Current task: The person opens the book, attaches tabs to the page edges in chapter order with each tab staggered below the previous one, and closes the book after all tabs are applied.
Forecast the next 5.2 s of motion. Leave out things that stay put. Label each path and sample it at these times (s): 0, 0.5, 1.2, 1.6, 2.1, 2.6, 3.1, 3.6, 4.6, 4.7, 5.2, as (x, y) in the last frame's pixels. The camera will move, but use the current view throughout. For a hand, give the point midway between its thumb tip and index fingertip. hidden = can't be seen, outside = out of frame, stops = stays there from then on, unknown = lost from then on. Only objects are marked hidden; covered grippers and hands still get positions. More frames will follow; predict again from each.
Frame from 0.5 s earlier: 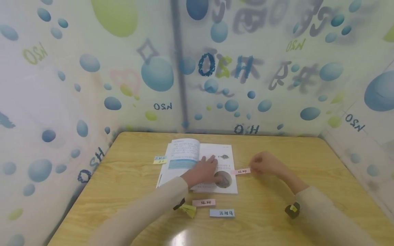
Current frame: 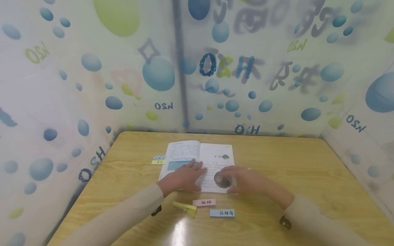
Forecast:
green-covered book: (199, 167) (199, 167) (199, 167) (199, 167) (200, 162) (200, 162) (200, 162) (200, 161) (206, 158) (211, 158) (219, 156)
left hand: (201, 179) (192, 181) (183, 179) (183, 179) (176, 174) (172, 174) (172, 175) (170, 175) (187, 157) (193, 156) (221, 157)
right hand: (221, 184) (221, 188) (221, 187) (221, 186) (221, 182) (221, 182) (222, 181) (222, 181) (231, 177) (235, 174) (252, 164)

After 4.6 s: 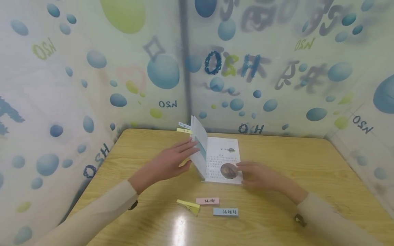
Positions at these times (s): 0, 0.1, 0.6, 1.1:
green-covered book: (211, 157) (215, 157) (223, 155) (223, 160)
left hand: (191, 156) (198, 155) (225, 156) (223, 169)
right hand: (235, 176) (239, 174) (256, 164) (255, 165)

